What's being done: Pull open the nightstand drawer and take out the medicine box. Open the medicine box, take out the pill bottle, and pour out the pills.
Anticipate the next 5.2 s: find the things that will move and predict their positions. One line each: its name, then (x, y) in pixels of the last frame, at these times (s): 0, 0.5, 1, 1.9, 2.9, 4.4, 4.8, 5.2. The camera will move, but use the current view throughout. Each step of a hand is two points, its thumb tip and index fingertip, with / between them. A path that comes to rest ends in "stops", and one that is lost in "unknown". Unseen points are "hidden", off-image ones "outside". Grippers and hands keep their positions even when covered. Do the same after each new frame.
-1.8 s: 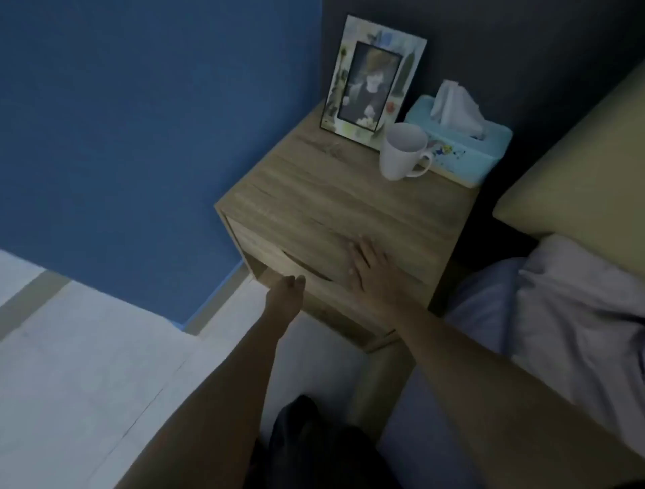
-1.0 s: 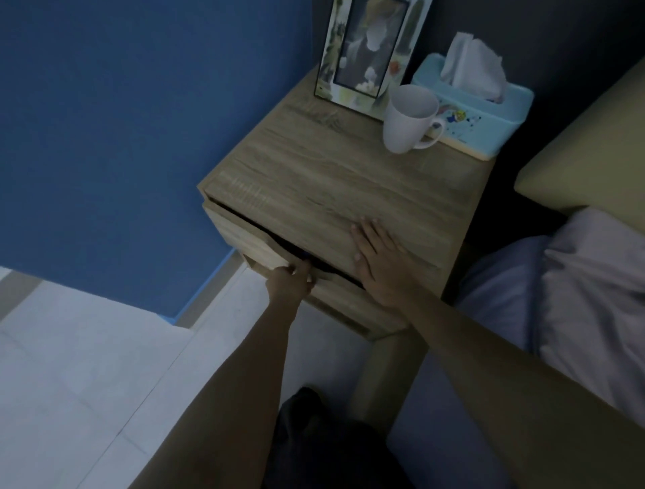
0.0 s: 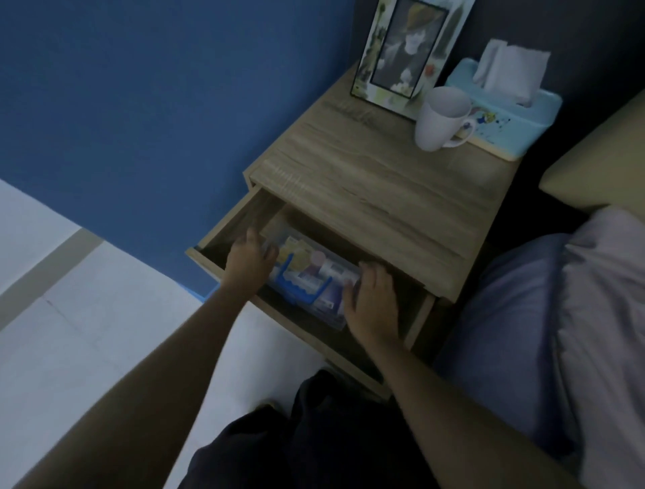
clear medicine box with blue handle: (309, 276) (312, 271) (302, 247) (348, 152) (344, 155) (350, 150) (348, 154) (346, 155)
round pink pill jar lid: (317, 258) (316, 256) (312, 226) (346, 131) stops
left hand: (271, 241)/(259, 235) (277, 251)/(263, 248) (264, 213)/(244, 219) (299, 137)/(284, 149) (343, 196)/(352, 200) (293, 178)/(280, 150) (288, 169)/(272, 145) (338, 130)/(341, 128)
right hand: (346, 281)/(361, 265) (333, 287)/(356, 282) (335, 263)/(367, 255) (388, 135)/(392, 144) (378, 149)/(385, 123) (389, 65)/(400, 22) (387, 123)/(389, 95) (384, 156)/(388, 131)

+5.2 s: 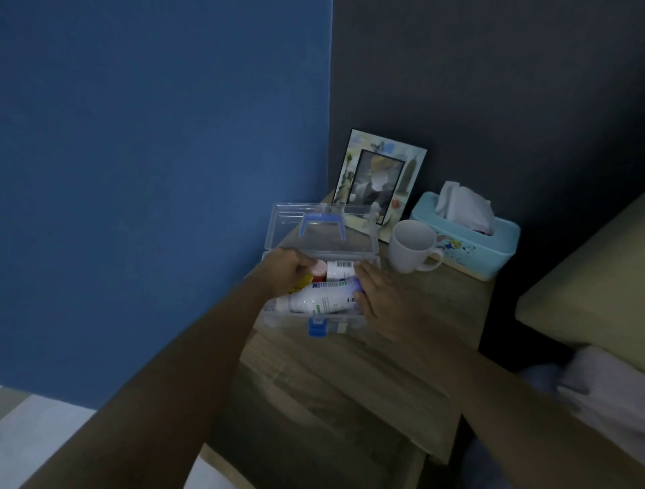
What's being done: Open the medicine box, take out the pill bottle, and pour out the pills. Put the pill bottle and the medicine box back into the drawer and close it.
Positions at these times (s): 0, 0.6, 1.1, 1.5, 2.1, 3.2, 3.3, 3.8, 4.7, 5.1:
small clear pill jar: (317, 272) (306, 271) (362, 287) (452, 329) (468, 356) (487, 345) (484, 342) (451, 335) (412, 369) (412, 369)
round pink pill jar lid: (317, 267) (307, 267) (363, 283) (450, 322) (460, 345) (480, 336) (478, 332) (445, 326) (382, 364) (386, 367)
left hand: (309, 267)/(313, 263) (308, 265)/(298, 268) (363, 295)/(364, 279) (445, 338)/(446, 306) (487, 355)/(460, 341) (504, 350)/(484, 328) (514, 348)/(469, 332) (465, 328)/(448, 317) (390, 373)/(381, 349) (388, 382)/(382, 359)
right hand: (354, 291)/(358, 265) (354, 292)/(359, 264) (380, 316)/(390, 275) (448, 355)/(458, 303) (460, 370)/(472, 320) (473, 365)/(486, 315) (474, 361)/(486, 312) (446, 352)/(459, 315) (408, 381)/(415, 362) (411, 383)/(417, 366)

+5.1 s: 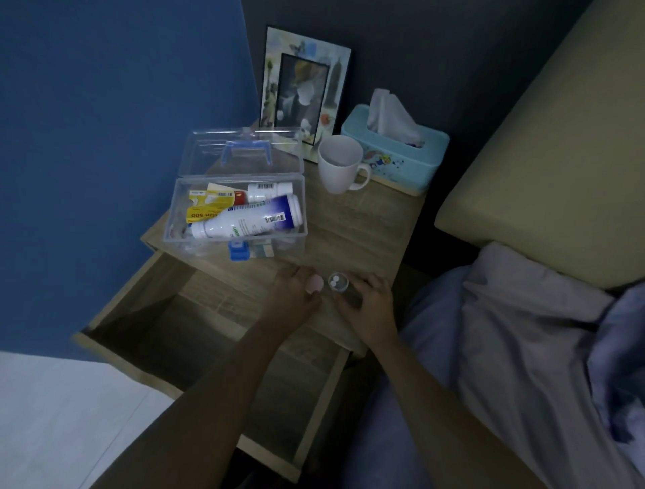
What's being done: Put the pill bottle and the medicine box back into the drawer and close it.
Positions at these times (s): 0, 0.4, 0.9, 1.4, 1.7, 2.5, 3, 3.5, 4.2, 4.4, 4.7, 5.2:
white mug: (340, 164) (340, 164) (340, 164) (339, 163) (343, 165) (345, 225) (346, 227) (334, 229) stops
left hand: (314, 296)/(310, 276) (304, 294)/(299, 274) (288, 290)/(280, 290) (289, 286)/(280, 291) (289, 285)/(281, 292) (290, 286)/(277, 290) (295, 289)/(283, 281) (160, 252)/(165, 251) (168, 189)/(182, 205) (171, 198)/(184, 210) (173, 211)/(173, 219) (156, 181)/(201, 194)
right hand: (337, 295)/(344, 279) (345, 297)/(355, 274) (359, 172)/(368, 167) (359, 167)/(357, 175) (366, 171)/(360, 178) (373, 234)/(369, 246) (374, 236)/(371, 248) (363, 146)/(361, 146) (288, 134)/(298, 154) (297, 104)/(287, 124) (300, 131)/(288, 129) (260, 210)/(259, 172)

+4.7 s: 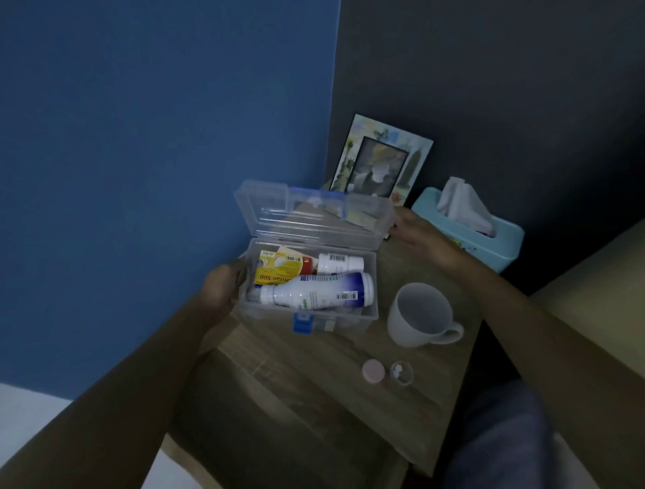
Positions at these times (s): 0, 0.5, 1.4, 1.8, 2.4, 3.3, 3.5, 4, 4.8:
left hand: (242, 269)/(244, 280) (238, 241)/(276, 258) (210, 303)/(224, 308) (296, 337)/(307, 322) (290, 328)/(298, 325) (293, 319)/(304, 318) (296, 312)/(306, 320) (296, 325)/(304, 328) (299, 330)/(300, 334)
right hand: (389, 214)/(375, 210) (340, 288)/(339, 247) (326, 300)/(322, 256) (324, 297)/(309, 262) (310, 301)/(306, 263) (311, 302)/(307, 267) (311, 302)/(307, 267) (302, 313)/(308, 265) (304, 314)/(307, 262)

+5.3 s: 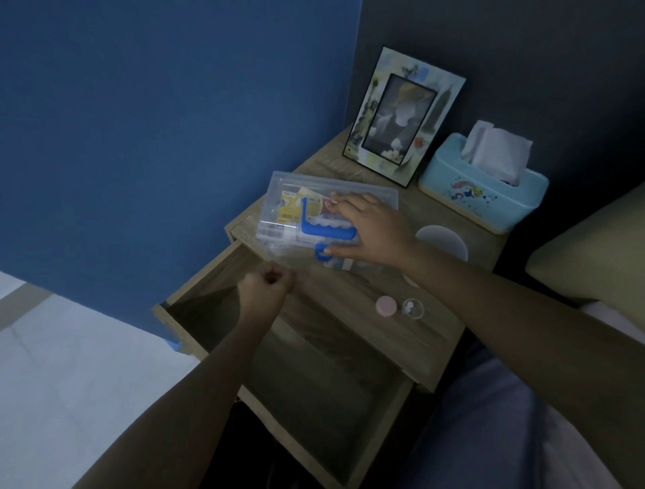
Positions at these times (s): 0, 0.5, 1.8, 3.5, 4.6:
wooden nightstand drawer: (287, 361) (287, 361) (287, 361) (287, 361) (302, 312)
clear medicine box with blue handle: (326, 222) (330, 222) (310, 379) (296, 358) (307, 311)
left hand: (285, 270)/(287, 276) (265, 190)/(268, 225) (242, 315)/(239, 325) (248, 312)/(241, 310) (245, 257)/(257, 260)
right hand: (324, 249)/(329, 201) (341, 200)/(378, 172) (332, 364)/(405, 337) (307, 364)/(357, 349) (310, 342)/(340, 298)

